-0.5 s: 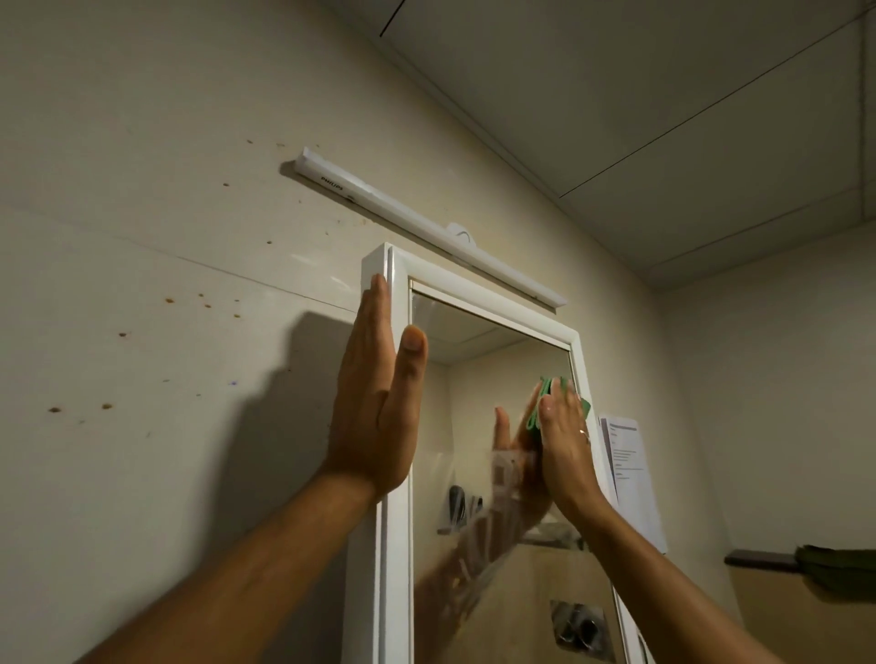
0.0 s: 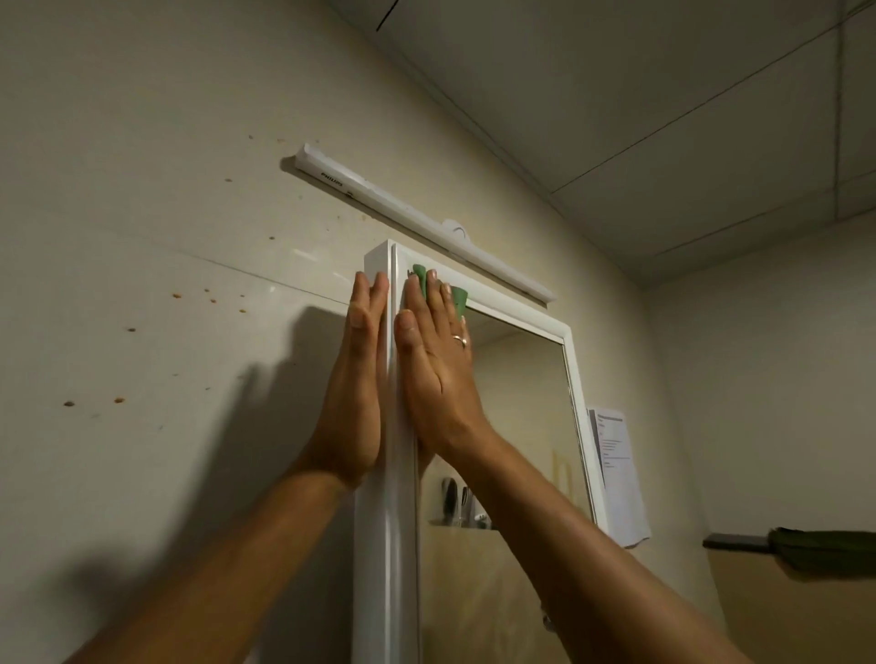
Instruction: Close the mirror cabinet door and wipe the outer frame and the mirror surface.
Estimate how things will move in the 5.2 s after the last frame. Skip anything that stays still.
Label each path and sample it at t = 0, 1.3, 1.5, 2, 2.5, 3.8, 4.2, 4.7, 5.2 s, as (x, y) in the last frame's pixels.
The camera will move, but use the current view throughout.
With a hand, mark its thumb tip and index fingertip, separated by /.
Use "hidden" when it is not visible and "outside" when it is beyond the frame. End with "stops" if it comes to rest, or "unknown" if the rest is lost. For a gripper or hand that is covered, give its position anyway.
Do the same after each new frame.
green cleaning cloth: (437, 303) (437, 319) (443, 381) (564, 433) (436, 464) (461, 576) (579, 546) outside (591, 590)
left hand: (376, 315)/(371, 271) (397, 339)/(373, 284) (398, 342)/(376, 278) (411, 354)/(381, 287) (413, 356)/(384, 293) (461, 459)/(398, 367) (457, 464)/(399, 375) (468, 475)/(403, 380) (468, 512)/(398, 414)
right hand: (405, 316)/(417, 271) (412, 344)/(420, 294) (417, 416)/(421, 351) (550, 440)/(567, 408) (400, 524)/(415, 430) (428, 660)/(454, 528) (561, 569)/(584, 519) outside/(426, 628) (566, 613)/(591, 554)

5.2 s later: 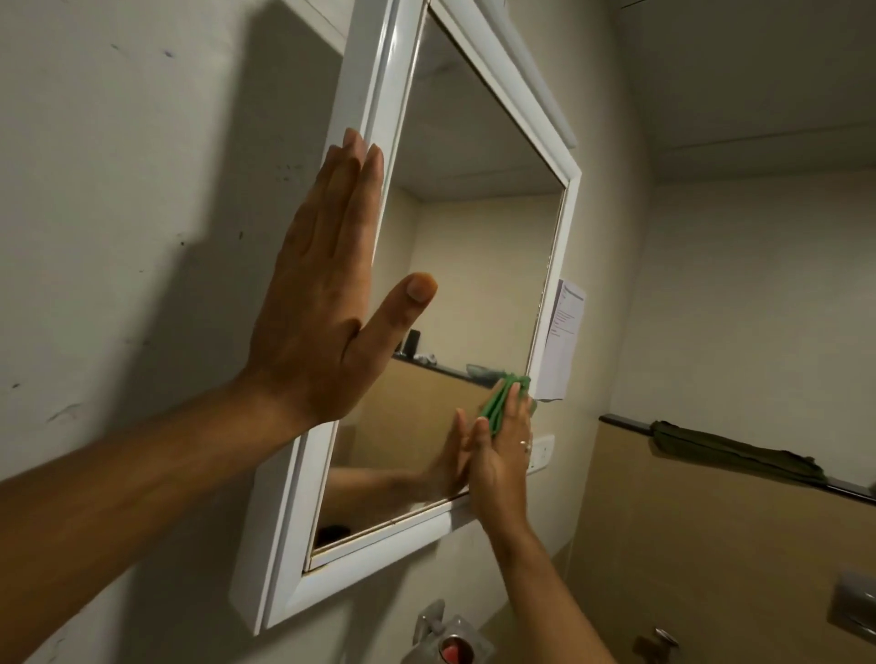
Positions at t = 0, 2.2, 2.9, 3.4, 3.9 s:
green cleaning cloth: (508, 407) (235, 581) hidden hidden hidden
left hand: (423, 269)/(368, 156) (273, 235)/(325, 245) unknown
right hand: (481, 416)/(518, 382) (417, 517)/(322, 462) unknown

